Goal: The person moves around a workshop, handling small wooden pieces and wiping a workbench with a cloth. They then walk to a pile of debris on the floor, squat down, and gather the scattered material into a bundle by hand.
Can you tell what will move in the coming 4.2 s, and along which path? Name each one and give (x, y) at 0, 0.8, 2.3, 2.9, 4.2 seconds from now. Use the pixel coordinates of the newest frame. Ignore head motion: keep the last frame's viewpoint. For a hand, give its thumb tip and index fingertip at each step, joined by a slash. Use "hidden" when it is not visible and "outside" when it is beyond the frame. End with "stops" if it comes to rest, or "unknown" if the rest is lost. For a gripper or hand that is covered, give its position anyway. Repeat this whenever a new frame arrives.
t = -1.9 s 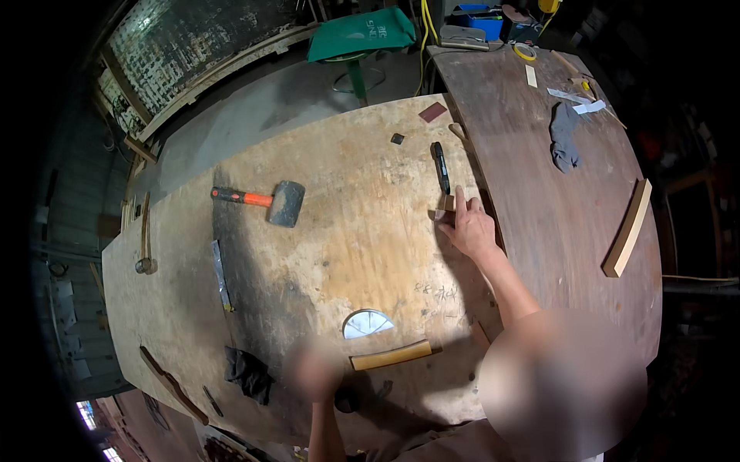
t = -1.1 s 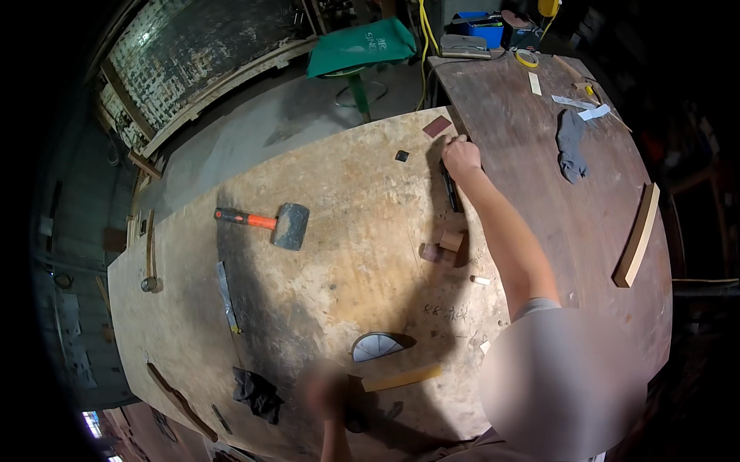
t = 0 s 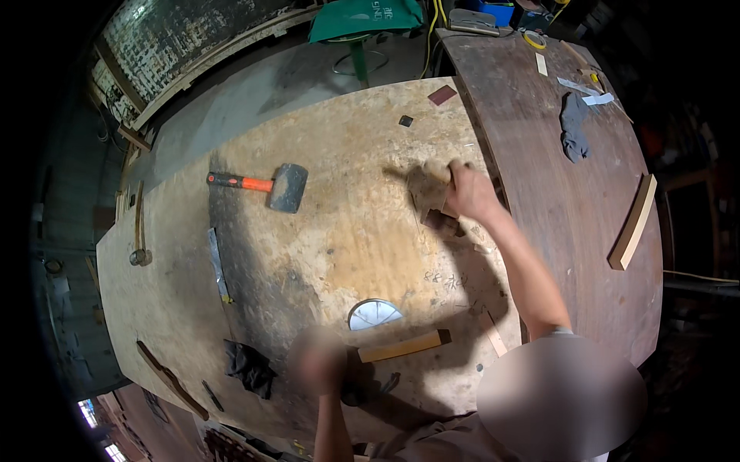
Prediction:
wooden-handled putty knife: hidden (464, 412) (663, 394) (695, 321) (714, 193)
small wooden block: hidden hidden (624, 372) (645, 305) hidden
folded brown sandpaper: (436, 185) outside (686, 404) (720, 318) (718, 180)
bunch of small pale wood offcuts: hidden (412, 399) (655, 380) (678, 304) (677, 158)
left hand: (330, 346)/(328, 347) (421, 396)/(423, 378) (657, 374)/(659, 376) (680, 306)/(678, 300) (679, 157)/(675, 155)
right hand: (450, 185)/(452, 168) (435, 415)/(445, 388) (656, 391)/(659, 387) (686, 321)/(686, 315) (709, 193)/(708, 194)

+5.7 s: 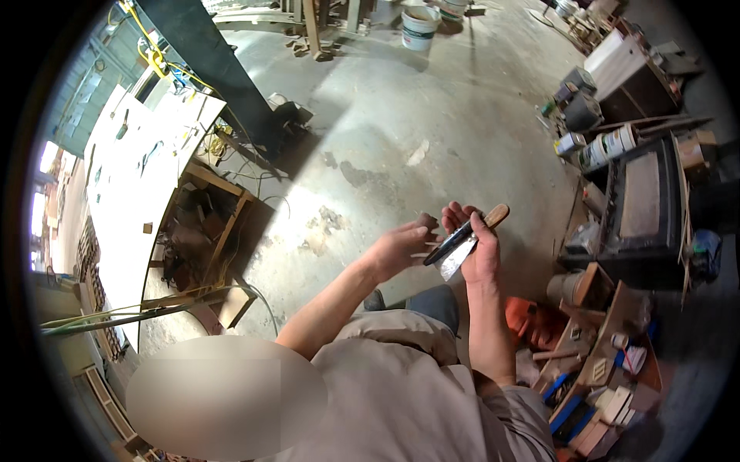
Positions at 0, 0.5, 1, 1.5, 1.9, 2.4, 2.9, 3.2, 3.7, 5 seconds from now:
black utility knife: (449, 244) (416, 120) (366, 53) (315, 1) outside outside outside outside hidden hidden
wooden-handled putty knife: (474, 240) (447, 91) (400, 21) outside outside outside outside hidden hidden hidden
folded brown sandpaper: (428, 222) (409, 101) (356, 46) outside outside outside outside outside outside hidden
left hand: (423, 226)/(436, 225) (421, 107)/(421, 108) (366, 46)/(366, 47) outside outside outside outside outside outside (266, 180)/(269, 186)
right hand: (475, 213)/(467, 207) (432, 86)/(432, 90) (397, 22)/(391, 24) outside outside outside outside outside outside (157, 146)/(154, 143)

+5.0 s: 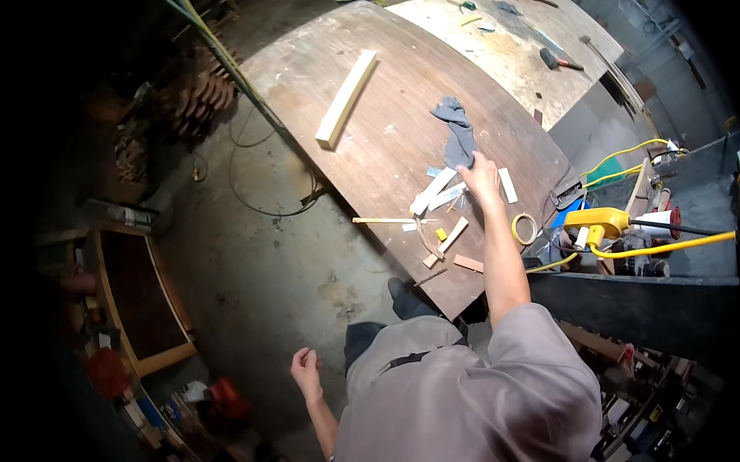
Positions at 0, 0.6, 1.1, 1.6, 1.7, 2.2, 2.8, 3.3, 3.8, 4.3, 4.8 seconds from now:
long curved pale wood piece: (346, 98) (346, 98) (346, 98) (346, 98) (346, 98) (346, 98) (346, 98) (346, 98) (346, 98) (355, 107) (358, 113)
bunch of white paper strips: (437, 193) (442, 186) (345, 161) outside outside hidden hidden hidden hidden hidden hidden
short pale flat wood strip: (508, 185) (508, 185) (508, 185) (508, 185) (504, 177) (519, 167) (635, 202) (638, 195) stops
reddish flat wood strip: (468, 263) (468, 263) (468, 263) (468, 263) (468, 263) hidden hidden hidden (469, 260) (470, 250) (457, 237)
left hand: (312, 353)/(309, 351) (260, 248)/(261, 244) (324, 172)/(328, 157) (268, 10)/(273, 17) outside (310, 119)/(310, 118) (320, 115)/(319, 113) (314, 120)/(314, 119) (336, 119)/(325, 105) (345, 132)/(340, 121) (344, 142)/(340, 131)
right hand: (459, 167)/(472, 154) (444, 188)/(437, 177) (357, 166)/(360, 163) (475, 200)/(481, 196) (498, 198)/(506, 196) (517, 184)/(517, 184) (628, 202)/(624, 198) (638, 202)/(636, 197) (486, 253)/(491, 266) (466, 250)/(466, 258) (450, 243)/(459, 250)

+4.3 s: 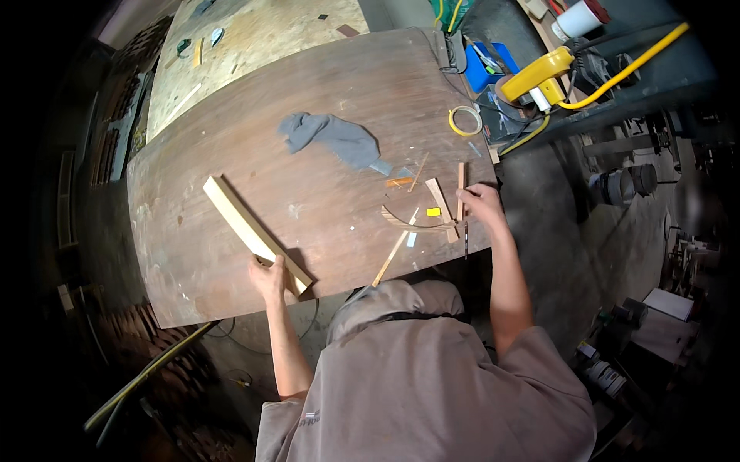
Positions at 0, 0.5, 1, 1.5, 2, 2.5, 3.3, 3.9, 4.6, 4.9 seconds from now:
long curved pale wood piece: (254, 236) (263, 235) (263, 232) (263, 234) (262, 231) (263, 231) (262, 230) (261, 233) (260, 230) (290, 181)
reddish flat wood strip: (461, 191) (439, 195) (452, 169) (447, 189) (429, 188) (436, 164) (433, 155) (458, 58) hidden hidden
narrow reddish wood piece: (442, 208) (442, 208) (442, 208) (442, 208) (442, 208) (446, 154) (419, 138) (451, 54) hidden hidden
left hand: (278, 255)/(262, 254) (289, 261)/(274, 260) (289, 261)/(276, 262) (288, 262)/(274, 260) (288, 261)/(274, 259) (288, 261)/(273, 258) (290, 262)/(274, 258) (289, 264)/(272, 259) (294, 258)/(271, 258) (323, 208)/(298, 208)
right hand: (459, 193)/(463, 195) (442, 204)/(453, 198) (464, 172)/(444, 168) (453, 193)/(457, 190) (435, 195)/(441, 190) (442, 160)/(448, 154) (443, 155)/(426, 154) (460, 70)/(450, 62) (397, 136)/(398, 129) (412, 203)/(411, 190)

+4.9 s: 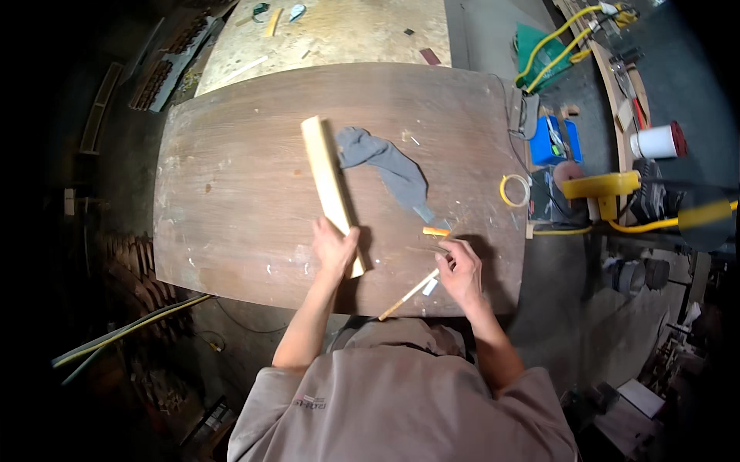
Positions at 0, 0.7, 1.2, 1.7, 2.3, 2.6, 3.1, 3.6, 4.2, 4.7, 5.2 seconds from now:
long curved pale wood piece: (331, 196) (424, 172) (315, 265) (369, 223) (430, 215) (476, 193) (420, 223) (423, 220) (442, 213) (480, 173) (456, 204)
gray cloth: (384, 162) (384, 162) (384, 162) (384, 162) (384, 162) (384, 162) (384, 162) (384, 162) (384, 162) (384, 162) (505, 156)
long thin pale stick: (409, 295) (409, 295) (410, 269) (514, 225) stops
small yellow block: (456, 270) (456, 270) (456, 270) (456, 270) (456, 270) (494, 221) (499, 214) stops
small white rectangular piece: (429, 286) (429, 286) (429, 286) (429, 286) (429, 286) (429, 286) (479, 263) (492, 219) hidden hidden hidden
dark drill bit: (487, 305) (487, 305) (487, 305) (487, 305) (487, 305) (487, 305) (487, 305) (487, 305) (500, 293) (511, 283) (518, 237)
left hand: (354, 231)/(329, 221) (428, 216)/(407, 188) (331, 302)/(309, 283) (379, 260)/(356, 232) (427, 265)/(408, 236) (476, 228)/(457, 201) (420, 262)/(402, 235) (427, 268)/(405, 241) (448, 256)/(427, 225) (487, 204)/(465, 176) (458, 245)/(441, 217)
right hand: (441, 258)/(444, 245) (486, 304)/(492, 291) (431, 263)/(433, 263) (474, 305)/(488, 304) (484, 307)/(490, 306) (488, 295)/(493, 294) (479, 264)/(481, 259) (492, 215)/(491, 215) (486, 260)/(488, 253) (488, 286)/(499, 280) (502, 184)/(519, 166)

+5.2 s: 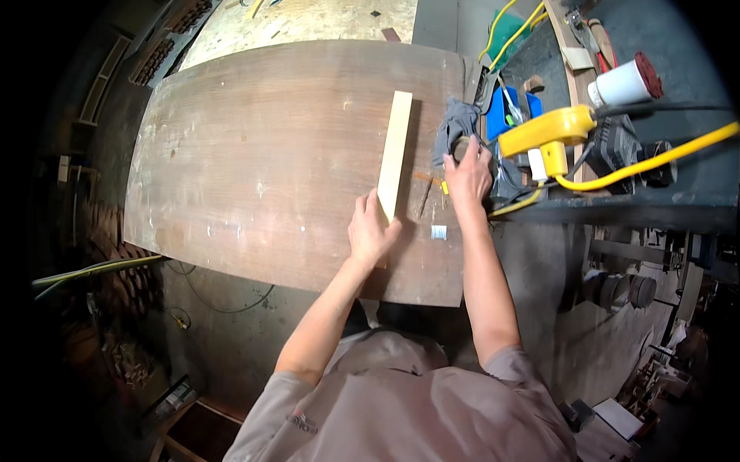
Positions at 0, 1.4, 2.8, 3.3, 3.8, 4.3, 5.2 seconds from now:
long curved pale wood piece: (392, 173) (391, 179) (434, 149) (392, 190) stops
gray cloth: (456, 128) (319, 279) (320, 273) (307, 299) (301, 308) (302, 303) (290, 314)
yellow tape roll: (466, 148) (466, 148) (466, 148) (466, 148) (458, 136) (344, 39) outside
long thin pale stick: (460, 203) (460, 203) (460, 203) (460, 203) (460, 203) (441, 198) (404, 189)
left hand: (393, 220)/(376, 188) (309, 273)/(314, 262) (315, 263)/(319, 258) (300, 292)/(301, 284) (295, 301)/(296, 293) (295, 297)/(295, 288) (285, 307)/(286, 299)
right hand: (451, 158)/(472, 139) (425, 192)/(423, 194) (426, 174)/(435, 151) (399, 218)/(406, 201) (453, 150)/(456, 151) (384, 106)/(396, 80) (407, 228)/(404, 217)

